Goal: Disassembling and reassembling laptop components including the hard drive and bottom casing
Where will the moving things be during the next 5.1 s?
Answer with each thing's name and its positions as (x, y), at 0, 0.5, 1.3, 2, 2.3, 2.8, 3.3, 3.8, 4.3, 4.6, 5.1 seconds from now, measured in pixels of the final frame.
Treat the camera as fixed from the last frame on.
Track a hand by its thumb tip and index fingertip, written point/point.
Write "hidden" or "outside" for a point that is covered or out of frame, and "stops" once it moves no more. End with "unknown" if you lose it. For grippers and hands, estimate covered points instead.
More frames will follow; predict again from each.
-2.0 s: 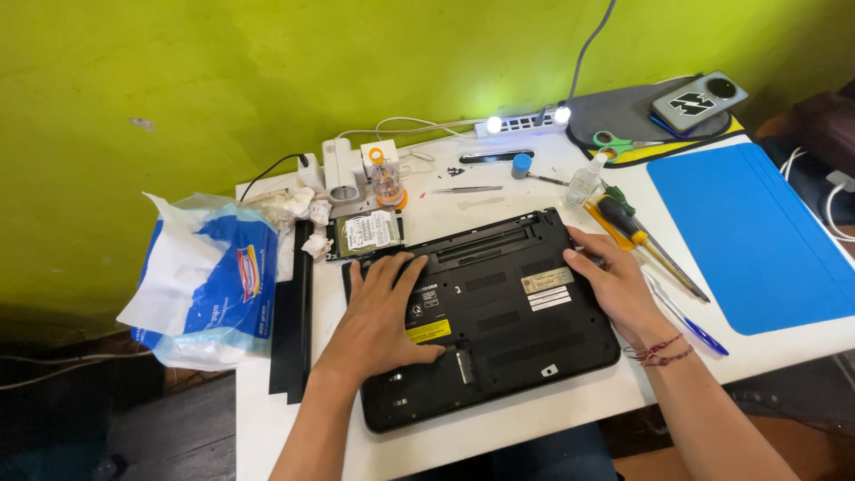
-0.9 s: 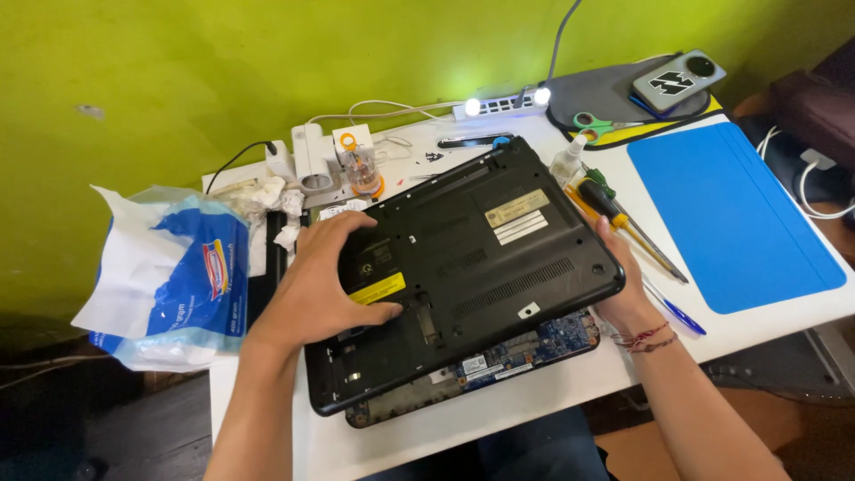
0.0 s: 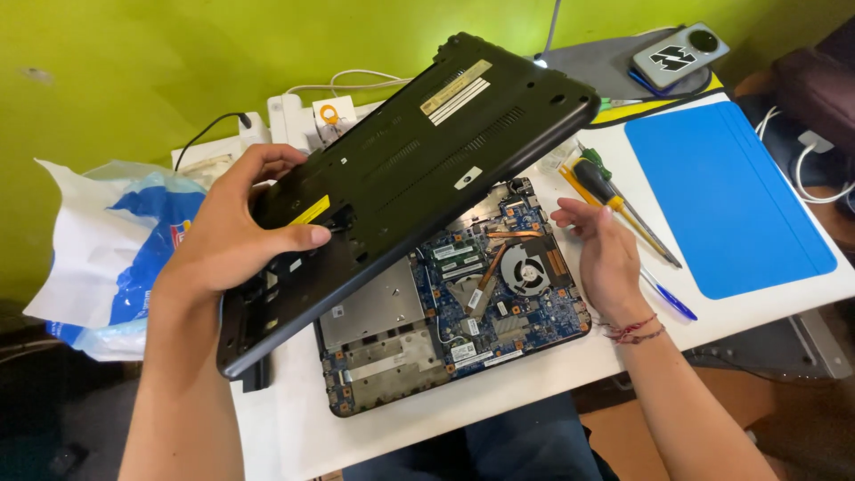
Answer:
black laptop bottom cover: (394, 200) (396, 188) (402, 186) (413, 194) (417, 193) (413, 195) (415, 197) (412, 196) (426, 205) (428, 212) (428, 214)
left hand: (319, 234)/(304, 164) (325, 219)/(316, 150) (330, 219)/(323, 153) (338, 223)/(330, 159) (342, 223)/(333, 158) (340, 226)/(331, 165) (340, 227)/(329, 166) (336, 228)/(325, 169) (345, 234)/(336, 176) stops
right hand: (608, 208)/(562, 205) (564, 231)/(560, 204) (570, 228)/(560, 207) (520, 303)/(515, 292) (510, 314)/(507, 309) (501, 307)/(502, 299) (496, 302)/(505, 302) (499, 299)/(511, 293) (505, 290)/(517, 290) (498, 302)/(516, 287) (498, 300)/(509, 282)

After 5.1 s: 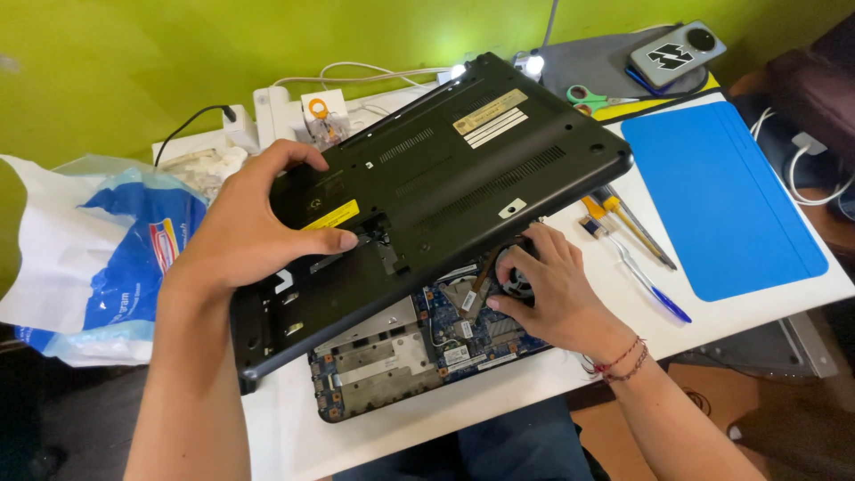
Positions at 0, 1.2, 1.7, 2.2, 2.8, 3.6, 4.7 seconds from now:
black laptop bottom cover: (422, 214) (455, 250) (452, 305) (444, 303) (438, 297) stops
left hand: (338, 239)/(325, 174) (391, 294)/(357, 222) (406, 345)/(382, 271) (396, 340)/(381, 269) (396, 334)/(379, 266) (372, 277)/(328, 229) (401, 267)/(367, 219)
right hand: (493, 302)/(504, 283) (610, 229)/(601, 234) (577, 254)/(564, 230) (563, 254)/(553, 235) (554, 254)/(550, 230) (491, 226)/(499, 178) (395, 255)/(408, 201)

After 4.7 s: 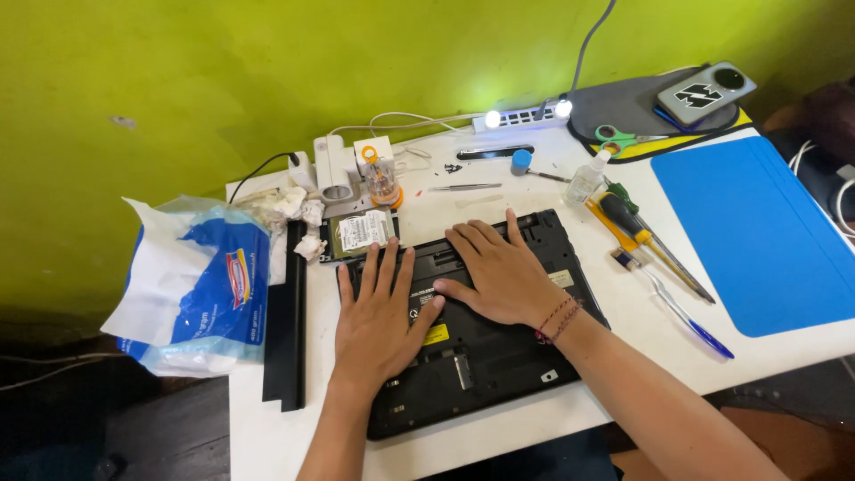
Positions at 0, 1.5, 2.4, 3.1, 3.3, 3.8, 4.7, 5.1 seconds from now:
black laptop bottom cover: (473, 323) (472, 328) (476, 304) (478, 279) (479, 279) (481, 285) (476, 286) (470, 283)
black laptop body with motherboard: (473, 326) (473, 326) (475, 304) (477, 273) (478, 273) (480, 279) (474, 280) (468, 277)
left hand: (443, 297)/(412, 252) (337, 271)/(337, 284) (311, 256)/(315, 256) (289, 285)/(316, 267) (291, 291)/(313, 267) (324, 279)/(328, 268) (314, 280)/(323, 269) (280, 296)/(322, 269)
right hand: (436, 285)/(449, 235) (475, 235)/(493, 199) (603, 179)/(592, 188) (692, 193)/(648, 198) (695, 203)/(645, 193) (700, 213)/(644, 200) (477, 239)/(496, 238) (439, 245)/(466, 235)

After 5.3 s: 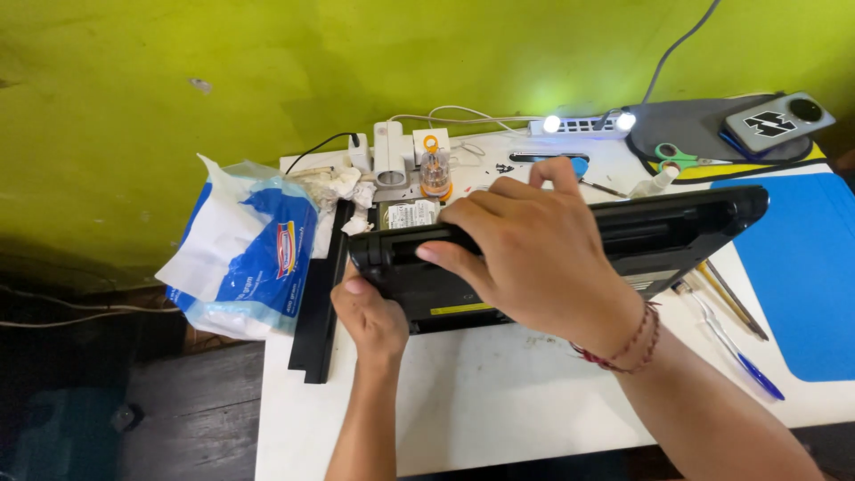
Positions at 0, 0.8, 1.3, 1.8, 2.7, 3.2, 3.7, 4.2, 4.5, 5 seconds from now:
black laptop bottom cover: (537, 275) (554, 278) (545, 274) (542, 275) (531, 277) (528, 264) (536, 243) (593, 217) (571, 224) (533, 218)
black laptop body with motherboard: (537, 270) (550, 274) (542, 270) (544, 268) (536, 270) (533, 258) (540, 240) (601, 214) (578, 218) (542, 212)
left hand: (351, 290)/(392, 267) (356, 288)/(390, 287) (338, 263)/(369, 286) (405, 282)/(381, 268) (406, 290)/(387, 278) (411, 267)/(391, 261) (378, 280)/(392, 282) (444, 308)/(439, 282) (469, 333)/(468, 299) (469, 301)/(447, 243)
right hand: (420, 249)/(461, 234) (354, 275)/(388, 252) (439, 275)/(460, 226) (672, 240)/(707, 190) (747, 246)/(682, 213) (727, 230)/(646, 232) (754, 251)/(689, 215) (797, 158)/(761, 154) (744, 127)/(748, 165) (676, 132)/(684, 133)

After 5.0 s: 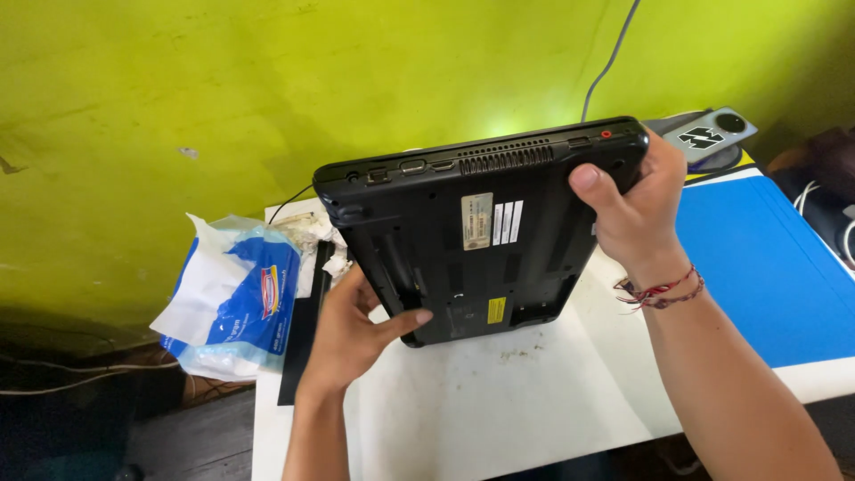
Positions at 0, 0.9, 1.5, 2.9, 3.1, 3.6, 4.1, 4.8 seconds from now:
black laptop bottom cover: (478, 243) (495, 263) (498, 266) (484, 297) (484, 301) stops
black laptop body with motherboard: (478, 238) (495, 257) (498, 260) (484, 291) (483, 295) stops
left hand: (433, 322)/(408, 272) (551, 206)/(489, 195) (578, 207)/(508, 202) (371, 302)/(358, 289) (374, 309)/(362, 296) (400, 305)/(378, 279) (411, 308)/(382, 289) (495, 302)/(456, 272)
right hand: (580, 162)/(593, 161) (593, 171)/(595, 152) (652, 156)/(591, 156) (628, 221)/(615, 239) (622, 229)/(610, 242) (607, 245)/(615, 221) (613, 251)/(622, 231) (624, 247)/(615, 237)

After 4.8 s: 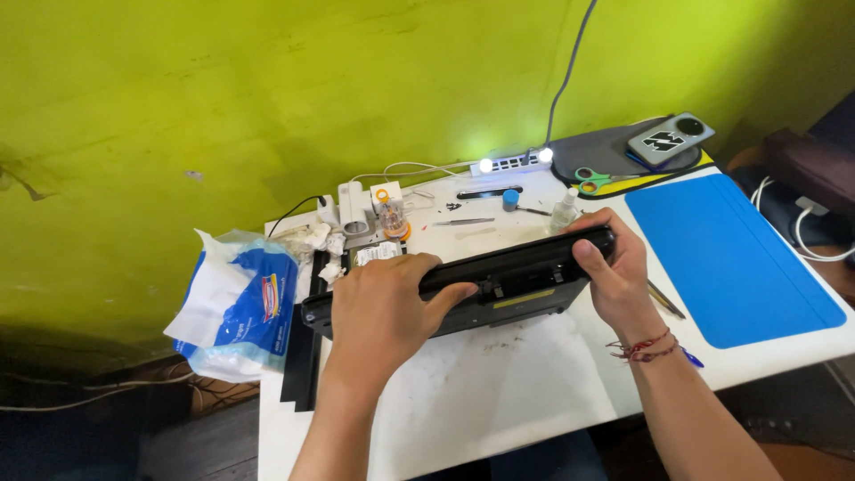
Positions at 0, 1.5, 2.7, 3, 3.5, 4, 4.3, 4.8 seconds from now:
black laptop bottom cover: (461, 297) (463, 292) (457, 286) (458, 301) (469, 343) (469, 357) (463, 356) (458, 350)
black laptop body with motherboard: (461, 291) (462, 287) (457, 283) (458, 301) (469, 344) (469, 358) (463, 357) (458, 352)
left hand: (466, 292)/(434, 268) (446, 281)/(415, 264) (340, 295)/(344, 274) (344, 294)/(355, 304) (349, 328)/(361, 338) (361, 336)/(362, 362) (354, 335)/(349, 355) (354, 332)/(346, 349)
right hand: (577, 240)/(572, 232) (562, 237)/(569, 215) (594, 246)/(557, 238) (579, 252)/(563, 277) (564, 266)/(553, 286) (560, 287)/(555, 317) (553, 290)/(547, 297) (544, 288)/(541, 296)

